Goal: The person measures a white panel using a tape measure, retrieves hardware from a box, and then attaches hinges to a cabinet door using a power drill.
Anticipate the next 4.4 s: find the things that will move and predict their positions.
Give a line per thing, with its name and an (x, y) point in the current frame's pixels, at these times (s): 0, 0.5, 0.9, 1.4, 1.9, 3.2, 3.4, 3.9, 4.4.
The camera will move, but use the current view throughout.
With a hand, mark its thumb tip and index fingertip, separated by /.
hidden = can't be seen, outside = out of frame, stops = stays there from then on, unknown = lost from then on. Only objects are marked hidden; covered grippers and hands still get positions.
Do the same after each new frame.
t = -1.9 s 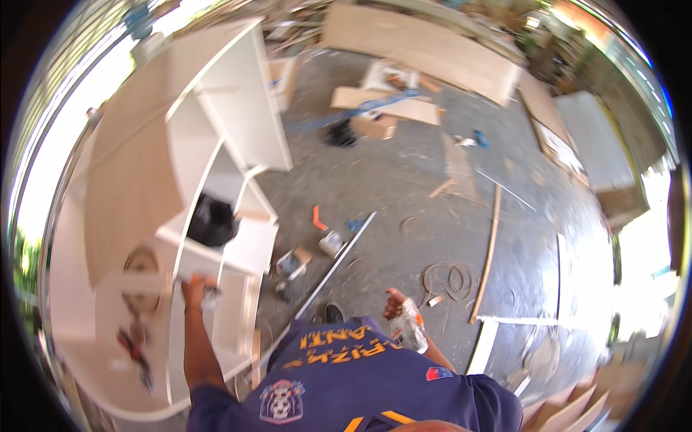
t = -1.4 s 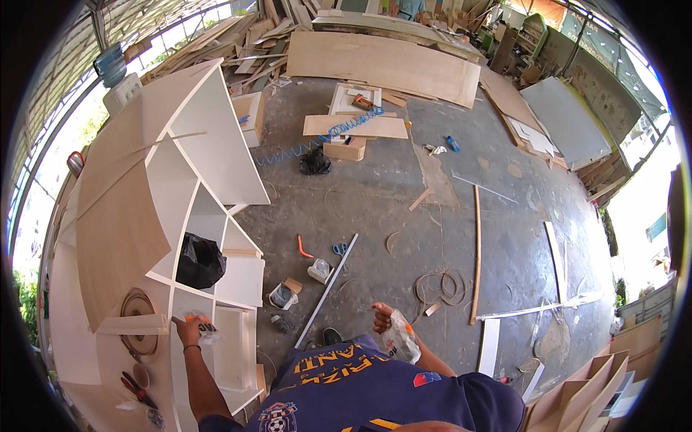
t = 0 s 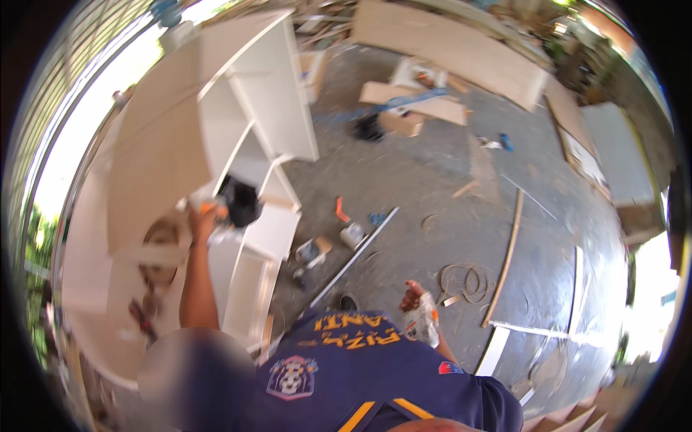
clear plastic hinge packet with orange label: (216, 212) (263, 258) (261, 252) (254, 239) (254, 240) (321, 420) outside outside outside
clear plastic hinge packet with orange label: (423, 321) (434, 319) (429, 328) (426, 328) (425, 327) (345, 353) (336, 384) (289, 421) outside
left hand: (220, 207)/(192, 193) (264, 248)/(234, 231) (263, 245)/(239, 225) (254, 231)/(227, 212) (253, 231)/(224, 217) (320, 418)/(320, 419) outside outside outside
right hand: (414, 283)/(408, 284) (423, 290)/(415, 289) (424, 292)/(418, 293) (419, 294)/(414, 294) (416, 293)/(412, 293) (318, 346)/(327, 344) (321, 389)/(319, 381) (262, 417)/(271, 416) outside

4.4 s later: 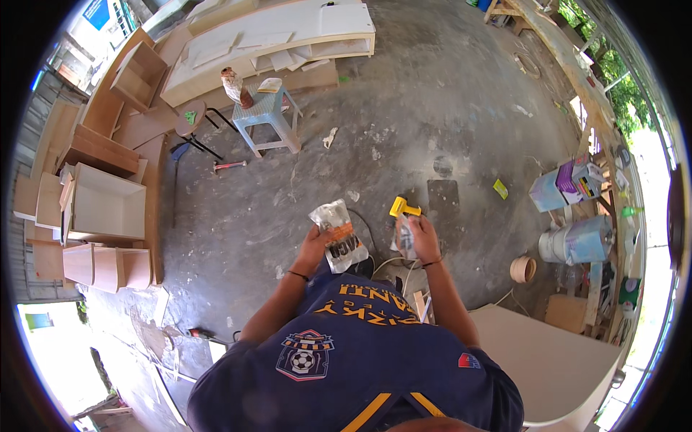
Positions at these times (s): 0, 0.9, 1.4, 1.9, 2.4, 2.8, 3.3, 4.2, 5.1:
clear plastic hinge packet with orange label: (339, 235) (376, 75) (411, 27) (421, 54) (397, 103) (368, 177) (391, 310) (380, 396) (338, 404)
clear plastic hinge packet with orange label: (407, 238) (400, 71) (435, 33) (423, 73) (385, 122) (338, 190) (374, 329) (395, 400) (350, 401)
left hand: (333, 230)/(334, 221) (396, 54)/(400, 52) (430, 24)/(436, 24) (434, 73)/(437, 76) (400, 133)/(401, 144) (341, 206)/(347, 210) (384, 341)/(388, 336) (404, 393)/(398, 388) (352, 395)/(346, 392)
right hand: (410, 218)/(409, 226) (401, 51)/(399, 56) (446, 28)/(441, 32) (442, 68)/(440, 74) (400, 130)/(400, 137) (337, 211)/(337, 214) (358, 352)/(358, 353) (408, 414)/(405, 411) (419, 387)/(417, 394)

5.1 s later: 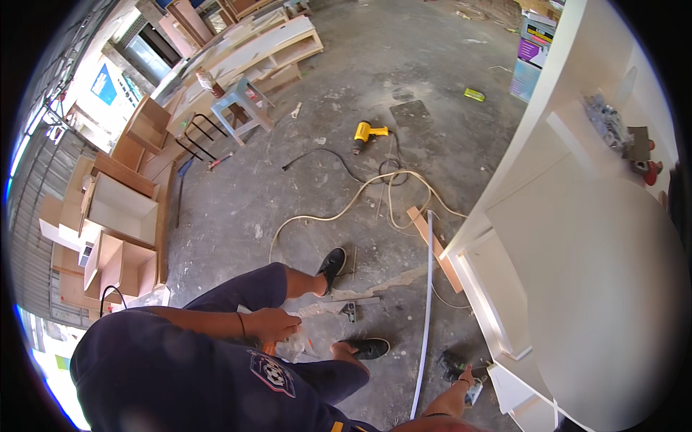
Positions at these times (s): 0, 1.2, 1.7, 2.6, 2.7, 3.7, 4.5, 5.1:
clear plastic hinge packet with orange label: (275, 346) (236, 254) (201, 180) (232, 85) (229, 76) (289, 23) (309, 22) (327, 29)
clear plastic hinge packet with orange label: (297, 346) (254, 228) (205, 157) (235, 74) (237, 65) (294, 19) (308, 25) (329, 31)
black and green cordless drill: (456, 370) (378, 319) (366, 205) (350, 84) (348, 73) (357, 27) (349, 45) (338, 47)
left hand: (297, 329)/(292, 327) (248, 214)/(252, 220) (197, 154)/(202, 162) (226, 78)/(228, 84) (227, 69)/(229, 75) (284, 22)/(285, 25) (302, 27)/(304, 30) (325, 33)/(326, 35)
right hand: (466, 367)/(467, 382) (381, 340)/(416, 329) (404, 181)/(426, 163) (370, 82)/(384, 74) (356, 81)/(374, 73) (363, 32)/(375, 31) (352, 50)/(355, 49) (345, 50)/(344, 47)

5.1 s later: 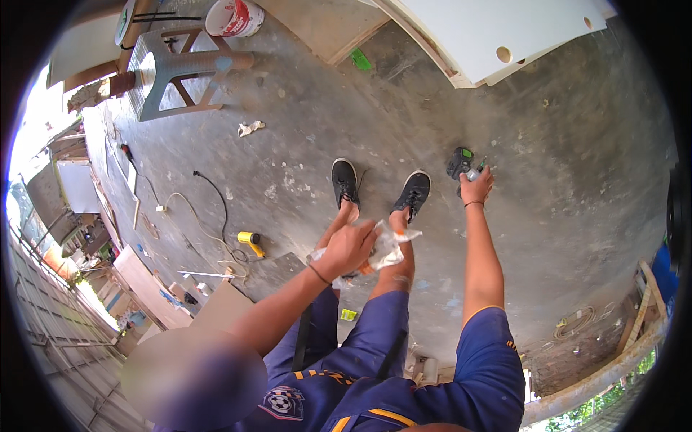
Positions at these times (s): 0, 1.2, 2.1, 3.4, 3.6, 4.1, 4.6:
clear plastic hinge packet with orange label: (351, 265) (305, 239) (308, 240) (313, 237) (317, 237) (314, 240) (312, 240)
clear plastic hinge packet with orange label: (388, 244) (359, 230) (341, 208) (340, 208) (341, 204) (340, 208) (339, 200)
metal cabinet hinge: hidden hidden hidden (337, 191) (361, 181) (357, 192) (349, 202)
left hand: (378, 232)/(371, 234) (343, 218)/(342, 217) (304, 214)/(311, 208) (307, 200)/(316, 192) (306, 201)/(314, 193) (308, 210)/(315, 203) (308, 210)/(315, 203)
right hand: (463, 175)/(488, 165) (351, 198)/(357, 201) (344, 202)/(339, 196) (344, 184)/(338, 184) (370, 177)/(361, 174) (342, 195)/(342, 183) (340, 202)/(329, 183)

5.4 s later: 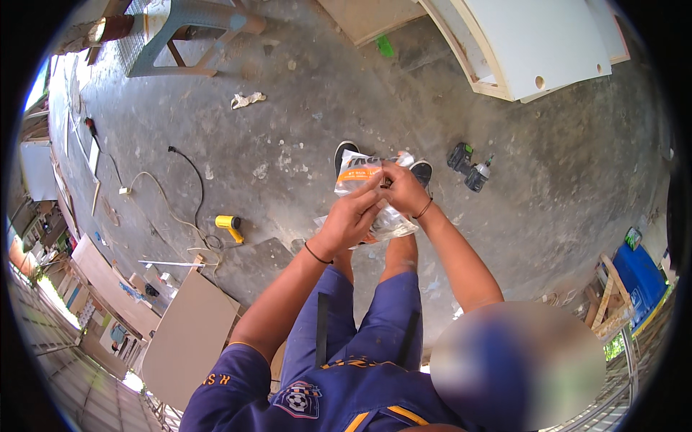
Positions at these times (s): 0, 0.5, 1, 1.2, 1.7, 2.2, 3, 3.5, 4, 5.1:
clear plastic hinge packet with orange label: (362, 233) (355, 237) (328, 222) (321, 212) (356, 190) (343, 165) (370, 125) stops
clear plastic hinge packet with orange label: (364, 181) (379, 208) (366, 185) (361, 177) (400, 136) (372, 92) stops
metal cabinet hinge: (387, 183) (389, 182) (392, 181) (407, 163) (543, 140) (542, 164) (556, 235) (585, 204) (577, 150) (489, 124)
metal cabinet hinge: hidden hidden hidden hidden (524, 108) (533, 129) (551, 203) (577, 179) (557, 130) (472, 131)
left hand: (378, 205)/(385, 194) (383, 201)/(386, 195) (350, 173)/(348, 148) (347, 153)/(348, 151) (401, 130)/(393, 134) (355, 109)/(355, 123) (362, 141)/(342, 145) (499, 131)/(462, 103) (517, 77)/(493, 48) (531, 66)/(504, 36)
right hand: (374, 187)/(373, 169) (364, 188)/(357, 183) (370, 187)/(364, 178) (382, 174)/(374, 164) (507, 118)/(500, 117) (520, 138)/(513, 141) (544, 205)/(539, 207) (569, 182)/(567, 183) (547, 137)/(546, 136) (461, 119)/(462, 115)

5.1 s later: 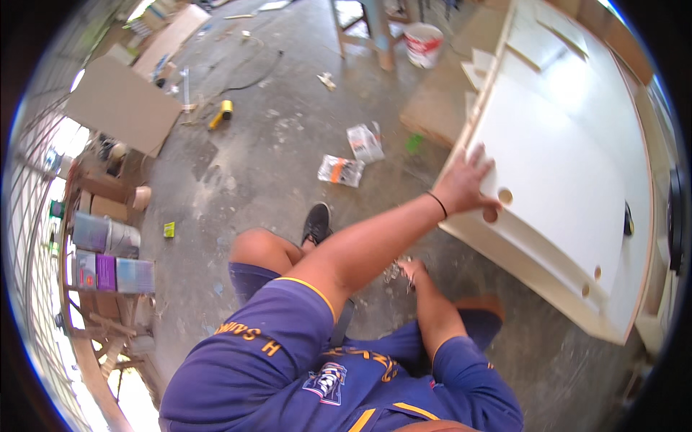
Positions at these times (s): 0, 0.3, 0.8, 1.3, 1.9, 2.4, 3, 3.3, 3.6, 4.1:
metal cabinet hinge: (411, 281) (433, 268) (586, 304) (581, 300) (580, 299) (577, 294) stops
metal cabinet hinge: (391, 271) (406, 265) (406, 265) (406, 265) (406, 265) (396, 264) (453, 216) (480, 217) (484, 214) (473, 216)
left hand: (496, 209)/(490, 160) (496, 205)/(488, 156) (493, 197)/(485, 152) (495, 200)/(486, 154) (410, 252)/(401, 245) (391, 274)/(390, 274) (448, 237)/(442, 232) (460, 238)/(463, 238) (411, 268)/(407, 261) (402, 284)/(402, 269)
right hand: (397, 262)/(402, 265) (430, 249)/(428, 256) (589, 322)/(584, 313) (581, 312)/(576, 310) (583, 313)/(575, 312) (546, 320)/(551, 318) (454, 254)/(459, 239) (486, 246)/(499, 232) (494, 249)/(505, 224) (478, 257)/(489, 230)

